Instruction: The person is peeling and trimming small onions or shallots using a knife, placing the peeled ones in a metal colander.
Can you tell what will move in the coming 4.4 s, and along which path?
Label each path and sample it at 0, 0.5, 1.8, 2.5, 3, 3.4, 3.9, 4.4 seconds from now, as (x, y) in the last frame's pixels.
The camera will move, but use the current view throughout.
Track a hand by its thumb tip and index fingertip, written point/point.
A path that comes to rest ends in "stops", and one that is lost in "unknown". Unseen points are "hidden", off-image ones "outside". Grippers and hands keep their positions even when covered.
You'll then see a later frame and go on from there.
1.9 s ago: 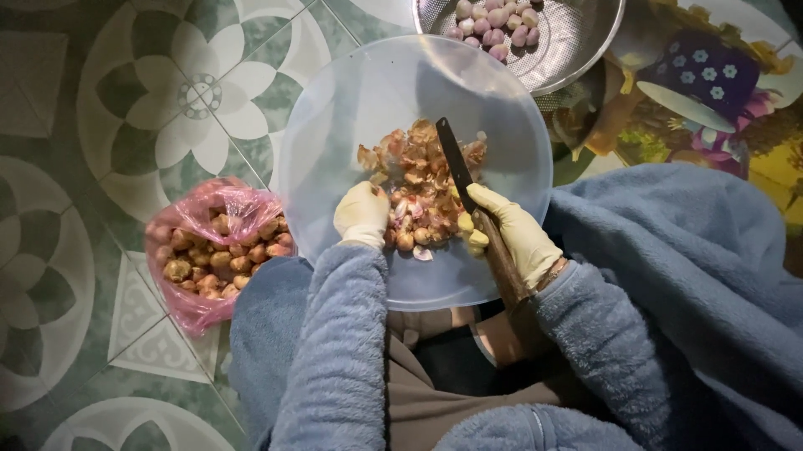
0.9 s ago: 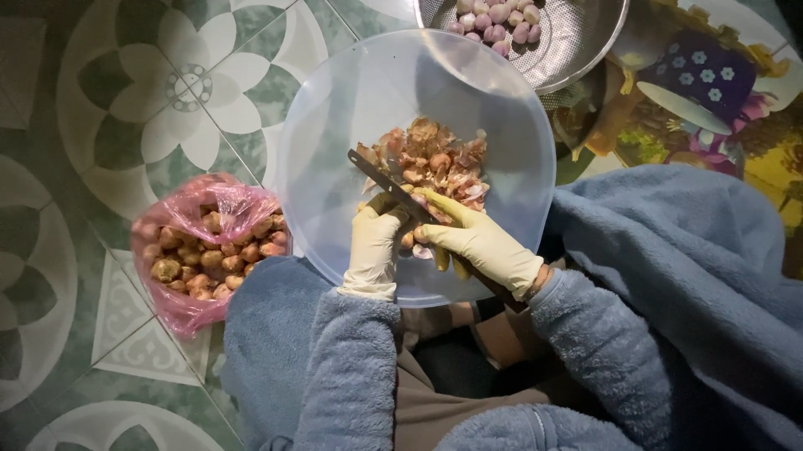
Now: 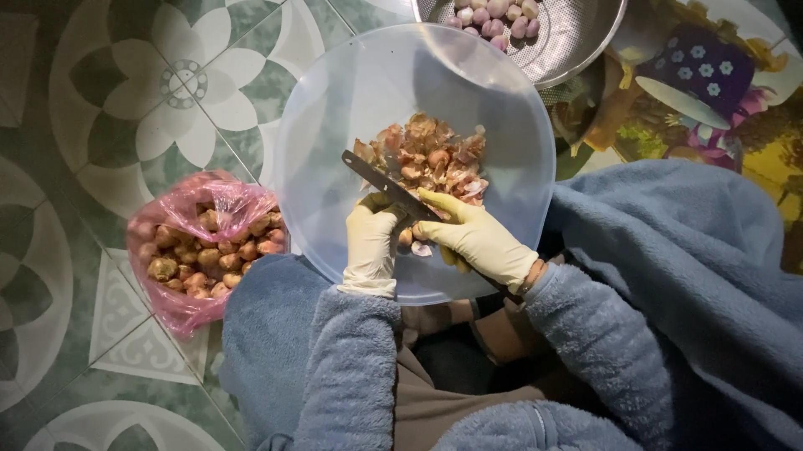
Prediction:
left hand: (409, 210)/(399, 200) (419, 209)/(408, 201) (401, 205)/(388, 196) (397, 194)/(392, 188) (402, 191)/(389, 178) (406, 195)/(391, 186) (416, 207)/(403, 195) (424, 204)/(407, 196)
right hand: (416, 229)/(418, 195) (420, 213)/(427, 196) (412, 230)/(408, 188) (430, 204)/(417, 194) (425, 203)/(424, 179) (427, 202)/(418, 182) (422, 208)/(414, 184) (430, 210)/(423, 188)

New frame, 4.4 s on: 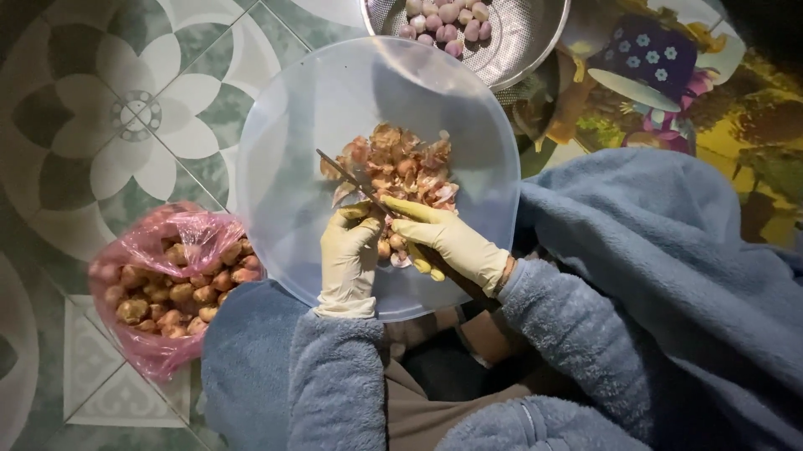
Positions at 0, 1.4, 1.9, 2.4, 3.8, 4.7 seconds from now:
knife with dark blade and wooden handle: (401, 223) hidden hidden hidden (442, 211) (480, 182)
small purple shallot: (378, 213) hidden hidden hidden (409, 208) (423, 207)
right hand: (394, 224)/(387, 201) (765, 205)/(744, 179) outside/(786, 195) (635, 185)/(607, 162) (437, 221)/(438, 196) (475, 166)/(473, 171)

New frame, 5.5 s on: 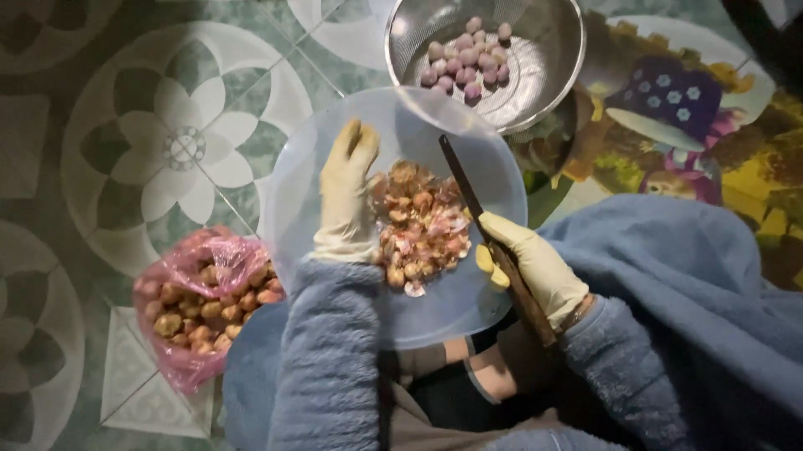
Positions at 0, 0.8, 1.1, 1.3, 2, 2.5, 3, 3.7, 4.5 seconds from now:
knife with dark blade and wooden handle: (489, 236) (458, 259) (426, 276) (428, 272) (456, 252) (454, 258) (410, 281) (404, 272) (414, 266)
small purple shallot: hidden (392, 225) (401, 240) (404, 240) (388, 237) (378, 235) (384, 264) (389, 264) (392, 249)
left hand: (373, 137)/(356, 123) (396, 232)/(393, 216) (396, 252)/(393, 222) (405, 262)/(398, 222) (372, 245)/(370, 239) (382, 239)/(372, 225) (391, 265)/(380, 253) (395, 263)/(384, 250) (391, 251)/(385, 239)
right hand: (483, 217)/(474, 235) (451, 250)/(439, 239) (420, 293)/(423, 240) (422, 292)/(422, 237) (443, 252)/(448, 220) (439, 253)/(437, 231) (393, 289)/(396, 245) (392, 282)/(397, 249) (413, 251)/(407, 254)

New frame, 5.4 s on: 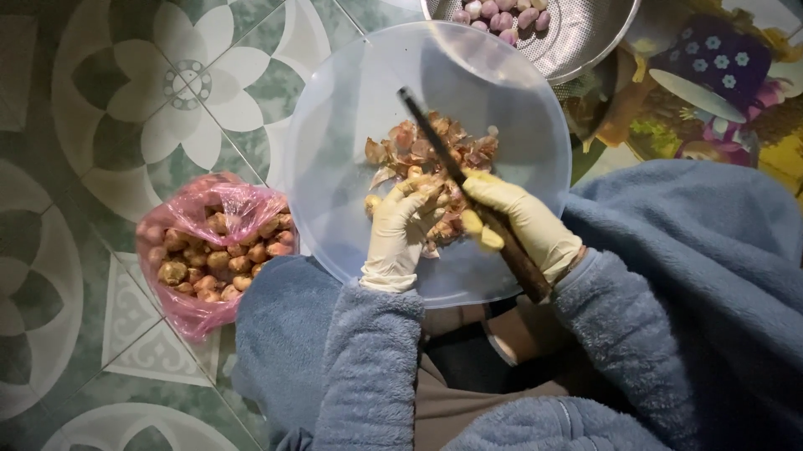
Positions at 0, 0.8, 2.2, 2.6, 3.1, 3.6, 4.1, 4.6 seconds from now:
knife with dark blade and wooden handle: (470, 193) (451, 210) (455, 209) (467, 206) (460, 213) (490, 183) (465, 207) (449, 211)
small purple shallot: (433, 189) (423, 202) (427, 201) (433, 191) (435, 193) (437, 188) (435, 188) (430, 202)
right hand: (470, 182)/(456, 175) (447, 220)/(441, 186) (447, 220)/(441, 188) (467, 191)/(449, 178) (452, 204)/(443, 186) (483, 172)/(477, 156) (448, 204)/(442, 178) (440, 213)/(442, 181)

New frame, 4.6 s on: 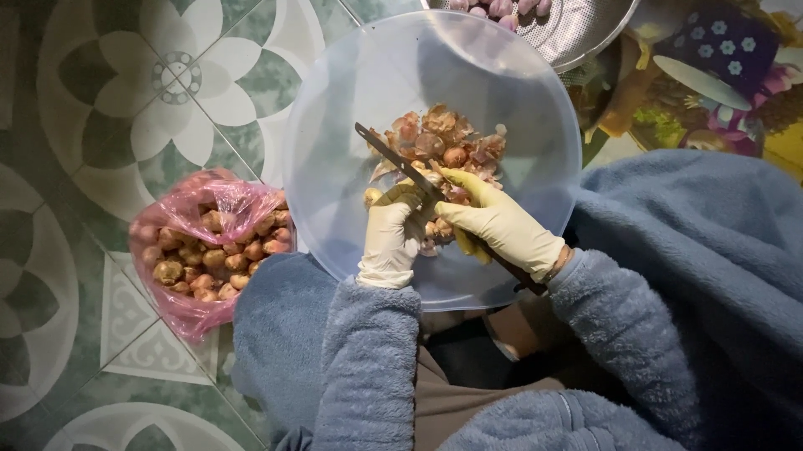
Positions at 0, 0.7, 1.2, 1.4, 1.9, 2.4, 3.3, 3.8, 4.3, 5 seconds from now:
knife with dark blade and wooden handle: (445, 203) (444, 205) (462, 190) (460, 197) (445, 205) (448, 209) (458, 197) (488, 188) (460, 202) (468, 191)
small purple shallot: (427, 194) (425, 197) (438, 185) (438, 185) (423, 195) (420, 197) (428, 184) (427, 182) (433, 185) (434, 180)
left hand: (425, 193)/(417, 187) (431, 200)/(420, 187) (438, 193)/(432, 177) (435, 190)/(428, 182) (423, 191)/(413, 186) (427, 193)/(417, 178) (431, 186)/(421, 180) stops
right hand: (436, 206)/(438, 173) (433, 211)/(436, 177) (460, 186)/(446, 168) (449, 191)/(445, 161) (438, 213)/(441, 171) (437, 220)/(437, 175) (452, 188)/(440, 176) (467, 170)/(464, 148) (455, 194)/(443, 175) (472, 175)/(459, 188)

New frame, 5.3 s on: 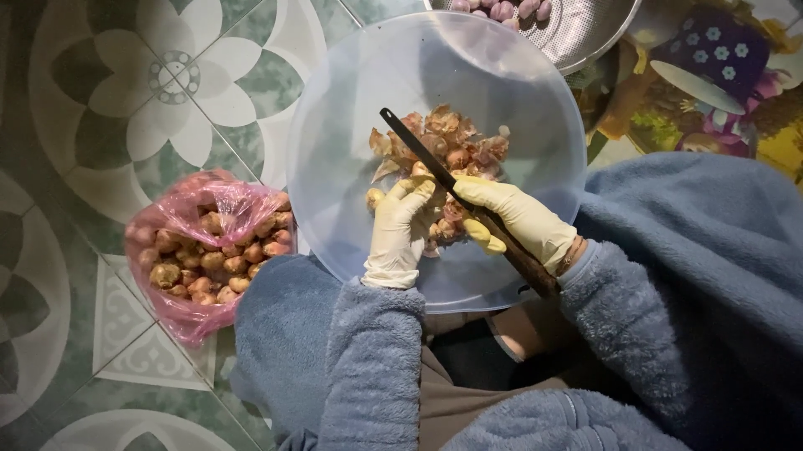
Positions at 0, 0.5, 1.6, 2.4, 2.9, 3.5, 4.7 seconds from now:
knife with dark blade and wooden handle: (462, 198) (470, 187) (449, 209) (457, 201) (459, 205) (459, 201) (447, 204)
left hand: (432, 185)/(423, 180) (422, 183)/(418, 176) (426, 192)/(418, 183) (428, 185)/(421, 181) (428, 187)/(420, 183) (435, 194)/(426, 184) (431, 203)/(419, 196)
right hand: (464, 185)/(449, 181) (473, 172)/(457, 167) (438, 216)/(435, 175) (448, 201)/(439, 175) (448, 203)/(438, 173) (453, 196)/(441, 179) (438, 212)/(438, 183)

